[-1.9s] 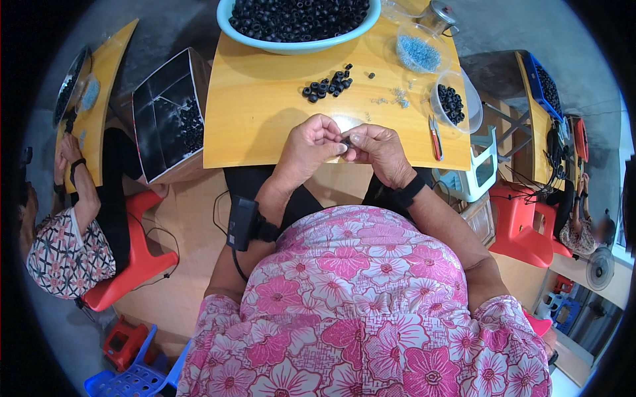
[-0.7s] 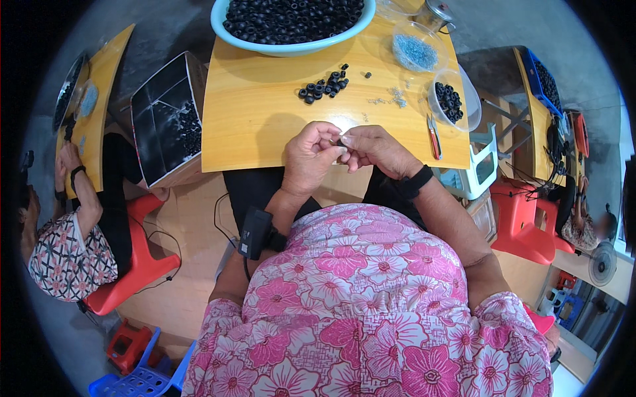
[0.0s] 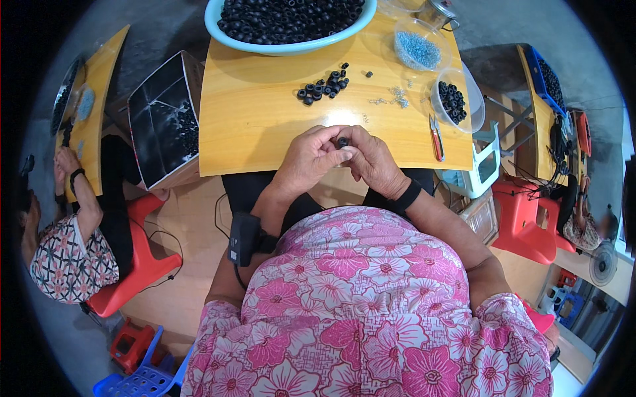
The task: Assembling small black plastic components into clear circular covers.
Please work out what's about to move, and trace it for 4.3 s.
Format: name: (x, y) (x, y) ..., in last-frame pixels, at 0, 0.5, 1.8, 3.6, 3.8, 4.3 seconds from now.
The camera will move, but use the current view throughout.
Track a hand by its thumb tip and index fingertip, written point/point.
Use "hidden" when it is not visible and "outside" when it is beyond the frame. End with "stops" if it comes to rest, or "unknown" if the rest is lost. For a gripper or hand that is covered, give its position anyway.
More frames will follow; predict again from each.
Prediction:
black plastic ring cap: hidden hidden hidden (348, 104) (342, 122) (343, 132)
left hand: (350, 153)/(348, 132) (351, 153)/(352, 133) (342, 152)/(346, 126) (341, 149)/(341, 129) (338, 143)/(336, 118) (340, 141)/(342, 126)
right hand: (346, 147)/(338, 137) (348, 147)/(340, 138) (447, 96)/(452, 97) (355, 106)/(353, 101) (351, 124)/(347, 126) (353, 131)/(346, 137)

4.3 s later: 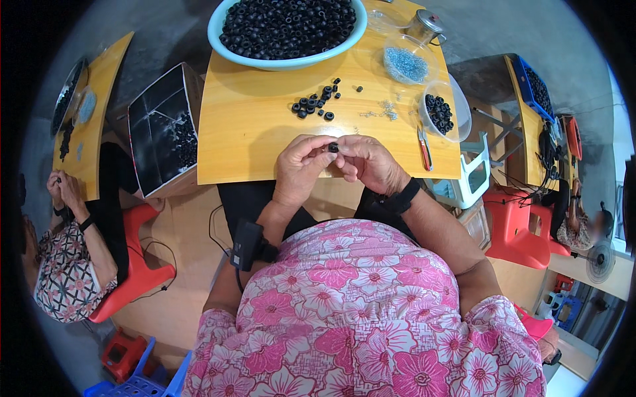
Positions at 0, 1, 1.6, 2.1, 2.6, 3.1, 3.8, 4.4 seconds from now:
right hand: (342, 147)/(336, 153) (346, 144)/(354, 138) (346, 136)/(347, 134) (351, 147)/(350, 140) (349, 155)/(346, 149) (339, 176)/(328, 146) (328, 118)/(327, 110) (327, 119)/(329, 114)

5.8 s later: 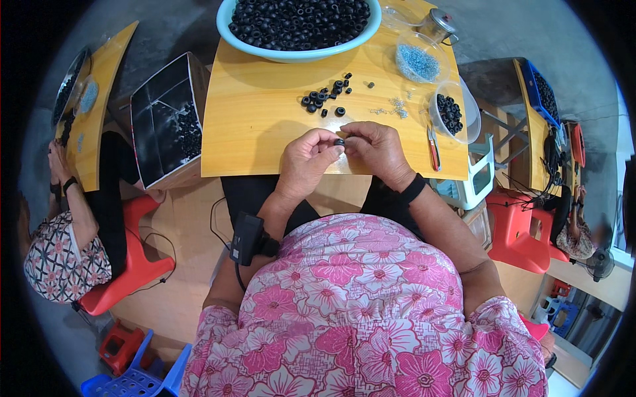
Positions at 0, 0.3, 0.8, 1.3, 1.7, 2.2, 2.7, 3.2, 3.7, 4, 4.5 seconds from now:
right hand: (350, 139)/(345, 133) (354, 136)/(352, 131) (359, 135)/(353, 135) (363, 133)/(356, 131) (367, 129)/(359, 128) (365, 128)/(360, 128) (357, 135)/(356, 132) (355, 135)/(353, 133) (352, 137)/(350, 134) (351, 138)/(349, 135) (348, 141)/(347, 138)

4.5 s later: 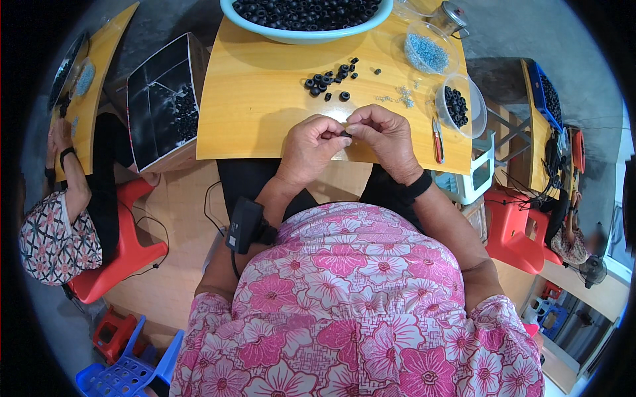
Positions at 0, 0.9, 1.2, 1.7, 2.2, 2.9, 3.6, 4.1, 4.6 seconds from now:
left hand: (343, 142)/(342, 137) (342, 140)/(341, 136) (345, 140)/(342, 136) (342, 141)/(340, 134) (343, 143)/(342, 133) (348, 154)/(350, 121) (350, 152)/(350, 125) stops
right hand: (352, 127)/(350, 124) (356, 124)/(349, 127) (355, 124)/(348, 129) (358, 123)/(348, 131) (355, 130)/(344, 140) (345, 144)/(343, 134) stops

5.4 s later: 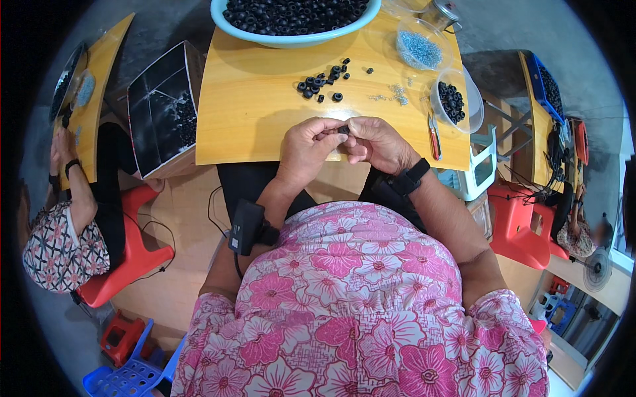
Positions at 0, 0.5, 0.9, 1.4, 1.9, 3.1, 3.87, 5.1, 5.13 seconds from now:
black plastic ring cap: (337, 96) (337, 96) (337, 96) (337, 96) (337, 96) (337, 96) (340, 103) (337, 132) (337, 131)
left hand: (340, 137)/(343, 127) (341, 138)/(343, 132) (339, 140)/(342, 134) (345, 146)/(346, 123) (347, 152)/(348, 130) (342, 146)/(348, 129) (342, 140)/(341, 135) (336, 135)/(336, 134) (336, 134)/(336, 133)
right hand: (353, 119)/(348, 137) (351, 120)/(345, 138) (349, 124)/(344, 139) (344, 139)/(341, 136) (342, 145)/(341, 139) (431, 95)/(436, 90) (346, 112)/(346, 104) (377, 105)/(376, 100) (378, 104)/(376, 101)

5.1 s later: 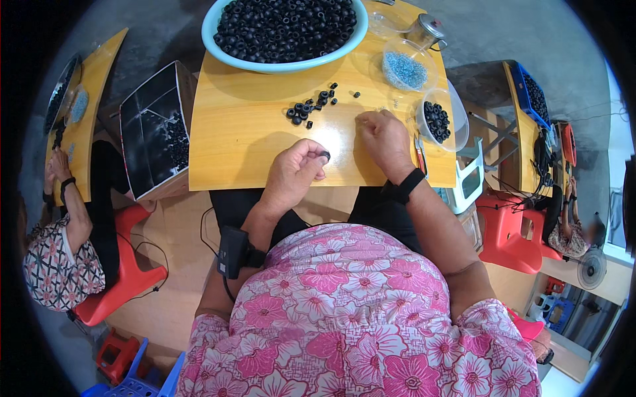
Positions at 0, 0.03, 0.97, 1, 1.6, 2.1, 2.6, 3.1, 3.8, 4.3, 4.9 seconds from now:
right hand: (363, 125)/(362, 120) (364, 125)/(362, 121) (358, 137)/(360, 136) (359, 136)/(360, 135) (356, 145)/(358, 145) (342, 143)/(341, 138) (337, 148)/(336, 141) (331, 153)/(330, 146) (333, 147)/(328, 147) (324, 130)/(324, 126) (311, 125)/(318, 118)

